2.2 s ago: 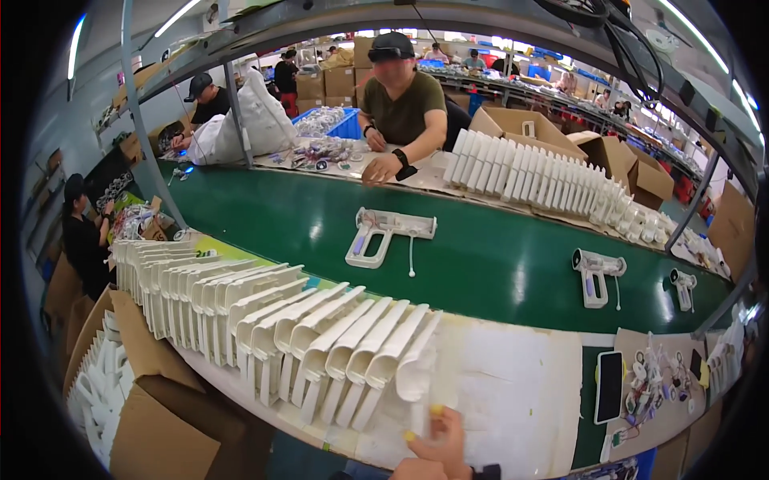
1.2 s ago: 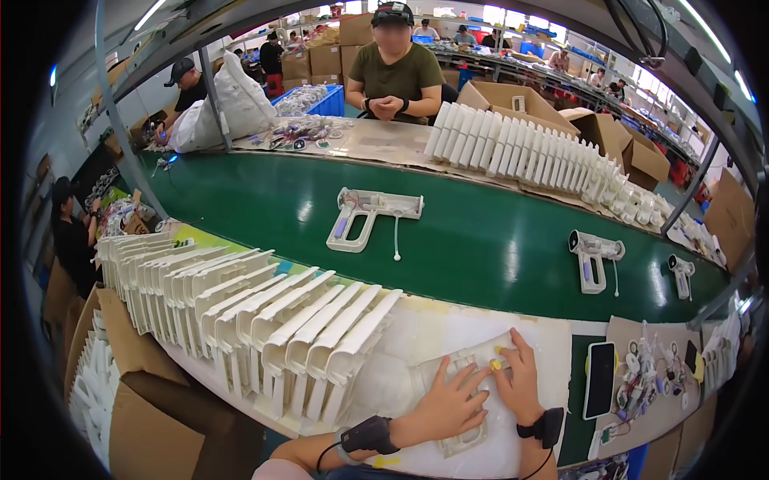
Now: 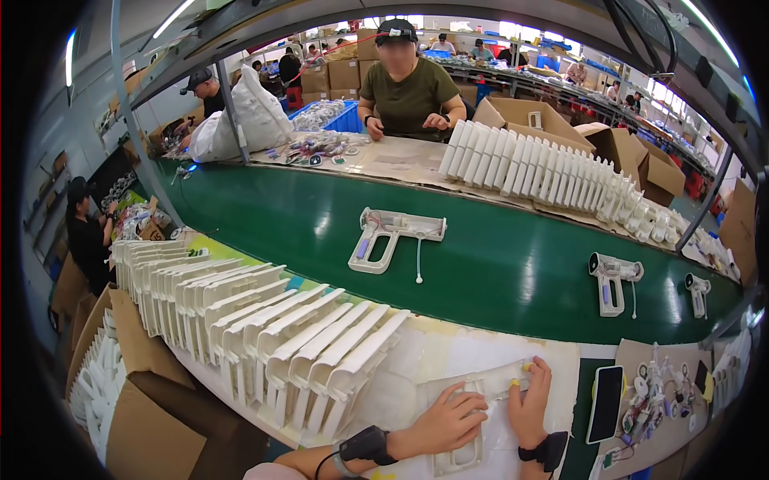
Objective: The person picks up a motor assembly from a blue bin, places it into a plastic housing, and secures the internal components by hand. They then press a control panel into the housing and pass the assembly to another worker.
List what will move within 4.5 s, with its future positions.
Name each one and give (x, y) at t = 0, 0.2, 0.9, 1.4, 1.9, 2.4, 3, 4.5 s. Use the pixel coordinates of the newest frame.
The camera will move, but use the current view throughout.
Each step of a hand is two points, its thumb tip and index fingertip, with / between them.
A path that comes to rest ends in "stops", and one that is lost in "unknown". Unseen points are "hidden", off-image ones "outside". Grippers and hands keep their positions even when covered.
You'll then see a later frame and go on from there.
left hand: (476, 427)/(483, 418) (476, 430)/(484, 421) (477, 429)/(483, 420) (470, 428)/(480, 420) (470, 426)/(479, 421) (471, 423)/(480, 416) (514, 340)/(515, 342) (472, 474)/(494, 455)
right hand: (516, 388)/(530, 368) (521, 389)/(533, 371) (525, 380)/(534, 365) (514, 382)/(527, 365) (513, 385)/(528, 369) (518, 383)/(530, 363) (618, 393)/(612, 402) outside

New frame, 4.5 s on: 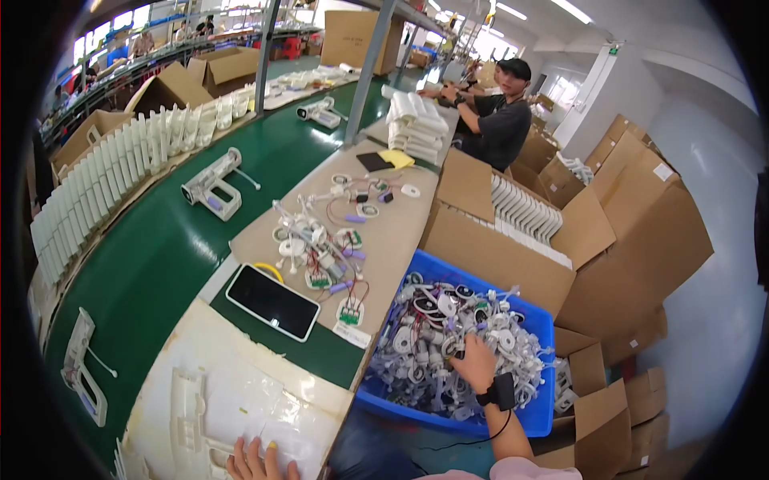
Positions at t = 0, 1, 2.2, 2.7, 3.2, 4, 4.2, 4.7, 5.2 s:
wired motor assembly with black control panel: (454, 348) (539, 253) (565, 193) (528, 235) (454, 315) (471, 297) (450, 311) hidden hidden
wired motor assembly with control panel, battery and nozzle: hidden hidden hidden hidden hidden hidden hidden (496, 297) (588, 213)
left hand: (290, 461)/(270, 438) (295, 476)/(278, 458) outside outside (380, 462)/(370, 476) (349, 473)/outside (321, 467)/outside (349, 464)/outside (348, 460)/(351, 475)
right hand: (452, 356)/(468, 342) (578, 233)/(573, 230) (593, 157)/(585, 162) (554, 203)/(545, 205) (479, 329)/(469, 315) (497, 271)/(492, 271) (472, 297)/(463, 295) (497, 296)/(504, 292) (649, 173)/(639, 169)

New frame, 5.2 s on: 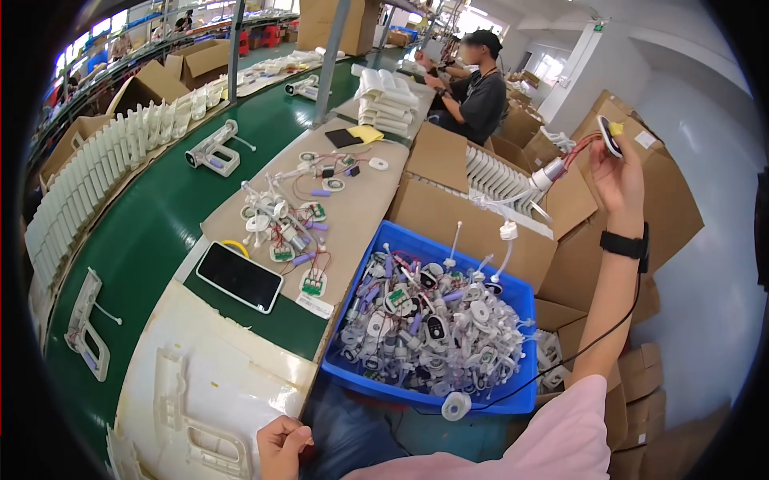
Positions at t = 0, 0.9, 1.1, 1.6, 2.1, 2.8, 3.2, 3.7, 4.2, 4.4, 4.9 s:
wired motor assembly with control panel, battery and nozzle: (550, 175) (105, 369) (107, 391) (120, 414) (155, 444) (156, 455) (151, 445) (146, 439) stops
left hand: (304, 427)/(307, 442) (131, 342)/(113, 309) (90, 361)/(94, 359) (93, 414)/(90, 410) (231, 468)/(213, 461) (196, 455)/(155, 447) (203, 464)/(166, 448) (189, 457)/(162, 450) (195, 459)/(167, 449) (199, 460)/(175, 455) (226, 463)/(206, 460)
right hand: (617, 133)/(606, 129) (95, 265)/(97, 268) (88, 303)/(93, 311) (86, 329)/(92, 331) (165, 435)/(164, 430) (174, 448)/(171, 442) (215, 453)/(188, 440) (242, 464)/(204, 456) (232, 459)/(196, 452) (235, 459)/(206, 458) (196, 443)/(183, 445)

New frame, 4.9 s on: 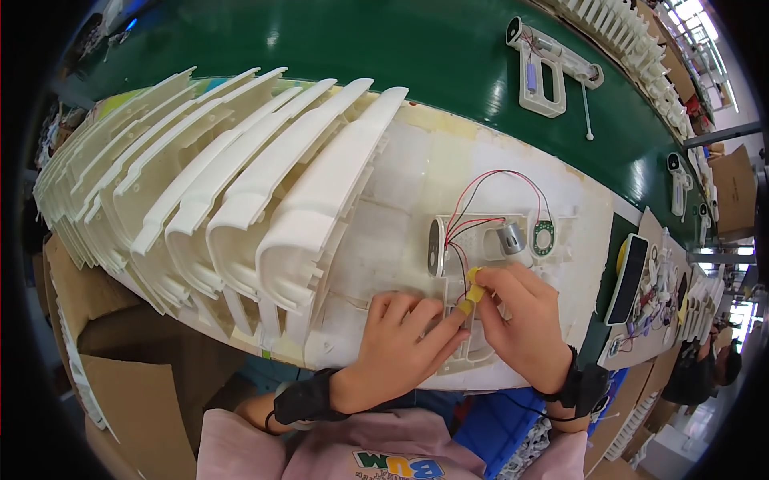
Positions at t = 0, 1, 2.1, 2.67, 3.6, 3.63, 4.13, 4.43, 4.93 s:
wired motor assembly with control panel, battery and nozzle: (507, 240) (503, 242) (522, 261) (522, 261) (522, 261) (522, 261) (501, 262) (506, 256) (474, 261)
left hand: (460, 337)/(462, 313) (458, 331)/(453, 303) (491, 448)/(472, 435) (411, 435)/(405, 433) (453, 337)/(484, 316) (455, 339)/(485, 318) (449, 347)/(475, 324) (447, 349)/(469, 330) (442, 352)/(468, 332)
right hand: (487, 297)/(480, 279) (478, 283)/(469, 267) (566, 298)/(574, 288) (513, 364)/(527, 350) (537, 306)/(554, 302) (539, 280)/(556, 278) (508, 312)/(527, 290) (548, 291)/(550, 282) (553, 262)/(561, 248)

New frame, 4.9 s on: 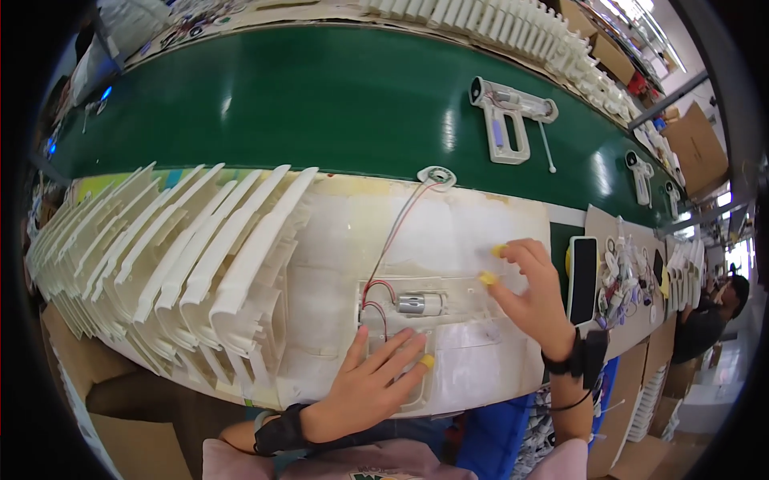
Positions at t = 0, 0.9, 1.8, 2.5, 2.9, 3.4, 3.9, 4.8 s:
wired motor assembly with control panel, battery and nozzle: (416, 304) (412, 290) (405, 308) (413, 307) (406, 313) (405, 312) (405, 315) (416, 316)
left hand: (402, 388)/(421, 367) (406, 377)/(424, 364) (485, 306)/(488, 295) (493, 317)/(489, 318) (507, 320)/(506, 317) (500, 305)/(494, 300) (486, 300)/(491, 291) (404, 331)/(416, 304)
right hand: (492, 290)/(496, 276) (401, 152)/(423, 153) (428, 405)/(443, 394) (525, 332)/(536, 314) (538, 327)/(546, 305) (533, 319)/(540, 300) (519, 313)/(518, 297) (464, 300)/(446, 287)

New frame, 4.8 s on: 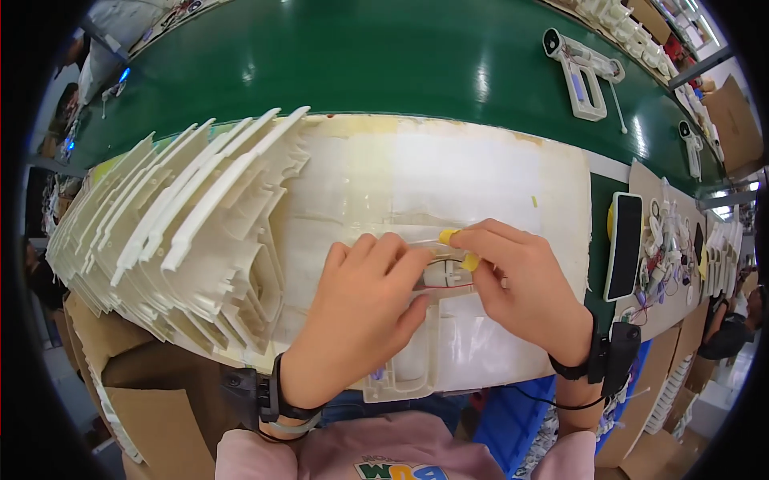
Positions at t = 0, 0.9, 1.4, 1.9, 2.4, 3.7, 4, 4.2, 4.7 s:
white plastic gun-shaped housing half: (415, 300) (417, 306) (437, 291) (438, 270) (439, 297) hidden (452, 252) (408, 280) (420, 291)
wired motor assembly with control panel, battery and nozzle: (433, 275) (408, 274) hidden hidden hidden hidden hidden hidden (405, 267)
left hand: (412, 292)/(427, 261) (417, 307)/(421, 300) (433, 292)/(423, 284) (413, 297)/(419, 284) (413, 300)/(415, 289) unknown
right hand: (487, 258)/(465, 241) (444, 275)/(443, 255) (399, 263)/(400, 252) (394, 264)/(397, 253) (399, 230)/(399, 218) (702, 368)/(698, 344) (710, 353)/(709, 329) (740, 291)/(735, 272) (529, 293)/(529, 275)

